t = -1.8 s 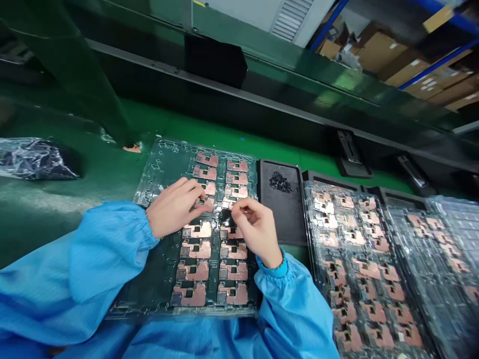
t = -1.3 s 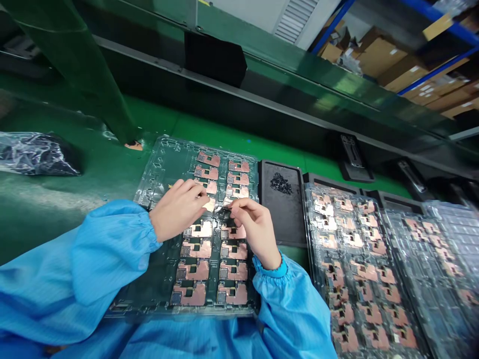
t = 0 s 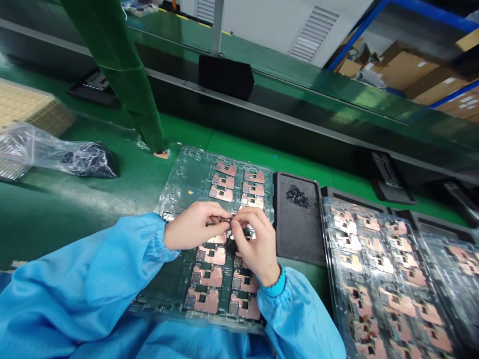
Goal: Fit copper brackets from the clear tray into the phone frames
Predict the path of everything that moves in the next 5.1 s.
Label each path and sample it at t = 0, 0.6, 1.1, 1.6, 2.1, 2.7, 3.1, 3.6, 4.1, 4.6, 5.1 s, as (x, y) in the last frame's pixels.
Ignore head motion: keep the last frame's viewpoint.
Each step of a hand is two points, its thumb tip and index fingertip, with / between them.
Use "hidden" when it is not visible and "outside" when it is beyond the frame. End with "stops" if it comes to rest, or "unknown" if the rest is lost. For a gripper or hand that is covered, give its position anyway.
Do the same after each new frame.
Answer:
copper bracket: (223, 220) (223, 221) (221, 226) (222, 229) (224, 227) (226, 232) (224, 238) (222, 237) (216, 204) (219, 209) (218, 209)
left hand: (230, 224)/(235, 226) (230, 223)/(236, 228) (225, 229)/(230, 232) (224, 230)/(234, 214) (226, 230)/(236, 216) (226, 236)/(234, 214) (225, 242)/(236, 219) (225, 237)/(233, 214) (221, 199)/(219, 199) (219, 204)/(215, 207) (225, 205)/(225, 208)
right hand: (236, 220)/(233, 225) (236, 221)/(232, 225) (232, 224)/(229, 226) (234, 225)/(232, 228) (235, 224)/(233, 230) (237, 225)/(233, 231) (236, 231)/(234, 236) (234, 232)/(227, 230) (297, 205)/(292, 205) (293, 204)/(291, 206) (279, 199)/(274, 208)

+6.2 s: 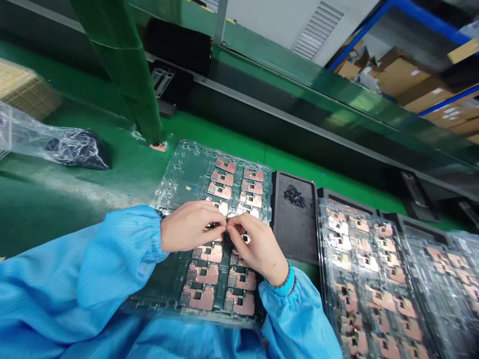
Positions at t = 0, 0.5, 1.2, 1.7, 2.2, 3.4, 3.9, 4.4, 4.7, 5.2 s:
copper bracket: (207, 253) (207, 253) (207, 253) (207, 253) (207, 253) (207, 253) (207, 253) (207, 253) (212, 254) (215, 239)
left hand: (225, 225)/(222, 234) (216, 229)/(215, 229) (207, 227)/(215, 226) (207, 228)/(216, 227) (207, 232)/(216, 232) (210, 226)/(209, 224) (207, 225)/(206, 222) (207, 252)/(203, 251) (207, 253)/(204, 252) (215, 228)/(218, 230)
right hand: (229, 226)/(227, 231) (230, 223)/(229, 230) (226, 227)/(224, 230) (223, 227)/(222, 230) (223, 228)/(221, 235) (282, 211)/(279, 210) (294, 204)/(293, 205) (302, 207)/(300, 209) (282, 208)/(281, 207) (238, 226)/(237, 226)

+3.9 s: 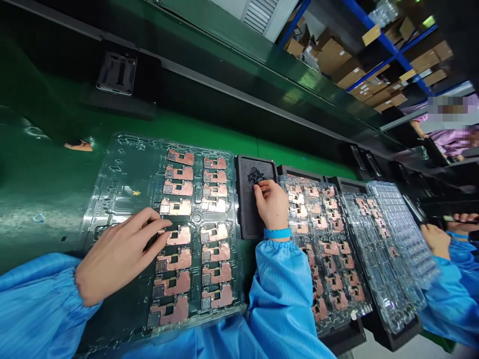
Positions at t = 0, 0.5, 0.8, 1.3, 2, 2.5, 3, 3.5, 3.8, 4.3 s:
copper bracket: (174, 260) (174, 260) (178, 259) (175, 246) (174, 249) (172, 246) (170, 265) (170, 267) (174, 259) (209, 236)
left hand: (165, 231)/(167, 226) (172, 260)/(168, 259) (172, 261)/(168, 261) (172, 234)/(178, 234) (174, 234)/(180, 233) (174, 237)/(180, 232) (173, 250)/(188, 236) (172, 247)/(184, 233) (176, 242)/(181, 230) (210, 220)/(204, 208)
right hand: (257, 185)/(256, 186) (264, 187)/(262, 189) (244, 193)/(243, 193) (196, 227)/(197, 225) (188, 237)/(193, 230) (187, 238)/(187, 236) (184, 257)/(187, 248) (184, 246)/(193, 242) (182, 244)/(189, 243) (236, 229)/(232, 222)

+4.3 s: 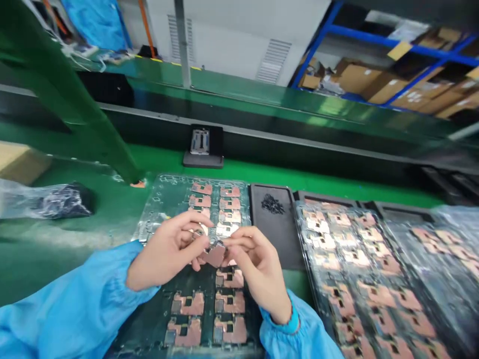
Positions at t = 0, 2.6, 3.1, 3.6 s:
copper bracket: (213, 251) hidden (205, 234) (185, 205)
black tray with phone frame: (204, 146) hidden (189, 253) (187, 254)

